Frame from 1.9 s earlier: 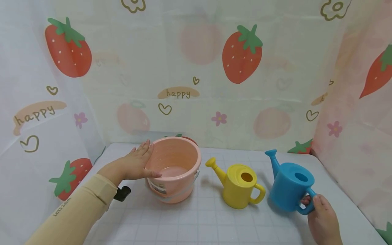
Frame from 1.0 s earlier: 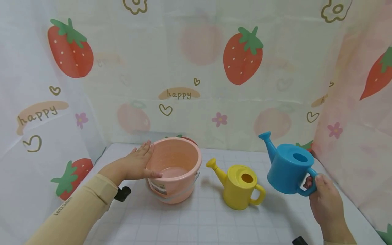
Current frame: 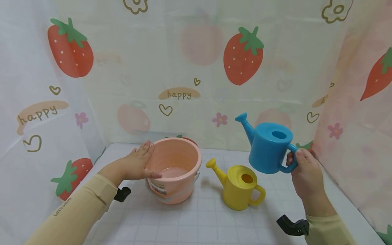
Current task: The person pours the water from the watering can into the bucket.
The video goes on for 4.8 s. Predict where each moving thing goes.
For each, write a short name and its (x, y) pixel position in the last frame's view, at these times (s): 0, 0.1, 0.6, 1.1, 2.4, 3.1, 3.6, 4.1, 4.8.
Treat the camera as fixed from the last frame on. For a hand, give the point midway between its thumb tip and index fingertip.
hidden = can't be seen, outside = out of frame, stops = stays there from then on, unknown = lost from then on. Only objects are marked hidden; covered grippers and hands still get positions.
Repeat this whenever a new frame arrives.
blue watering can: (269, 148) (267, 147) (251, 145) (234, 144) (223, 146) (222, 143) stops
right hand: (284, 149) (283, 148) (266, 143) (252, 141) (234, 135) (230, 131) (228, 129) (227, 128) (225, 127)

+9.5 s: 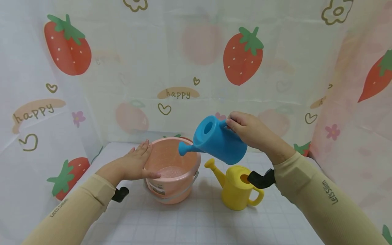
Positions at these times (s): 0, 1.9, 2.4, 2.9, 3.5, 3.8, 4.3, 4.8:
right hand: (223, 126) (219, 125) (219, 126) (219, 126) (218, 126) (218, 127) stops

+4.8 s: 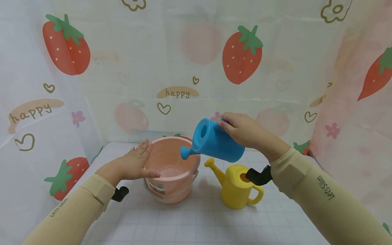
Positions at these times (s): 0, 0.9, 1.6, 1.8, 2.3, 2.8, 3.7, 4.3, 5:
blue watering can: (218, 141) (217, 140) (215, 139) (214, 140) (214, 140) (212, 141) (206, 142) (203, 141) (202, 142)
right hand: (214, 127) (214, 127) (210, 127) (209, 127) (206, 129) (203, 130) (193, 133) (189, 133) (187, 134)

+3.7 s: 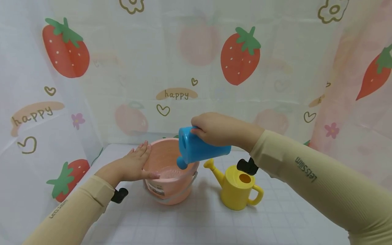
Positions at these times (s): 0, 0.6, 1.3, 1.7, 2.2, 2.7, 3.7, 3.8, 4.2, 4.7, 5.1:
blue watering can: (205, 143) (201, 142) (200, 143) (200, 141) (201, 139) (202, 139) (204, 138) (205, 138) (208, 137) (215, 134) (220, 133)
right hand: (191, 134) (188, 134) (186, 135) (185, 134) (187, 133) (188, 134) (190, 132) (191, 132) (194, 131) (205, 126) (216, 122)

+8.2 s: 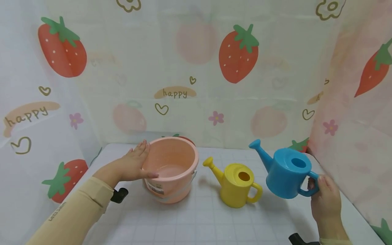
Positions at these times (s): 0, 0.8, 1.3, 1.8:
blue watering can: (287, 174) (288, 190) stops
right hand: (304, 174) (303, 190) stops

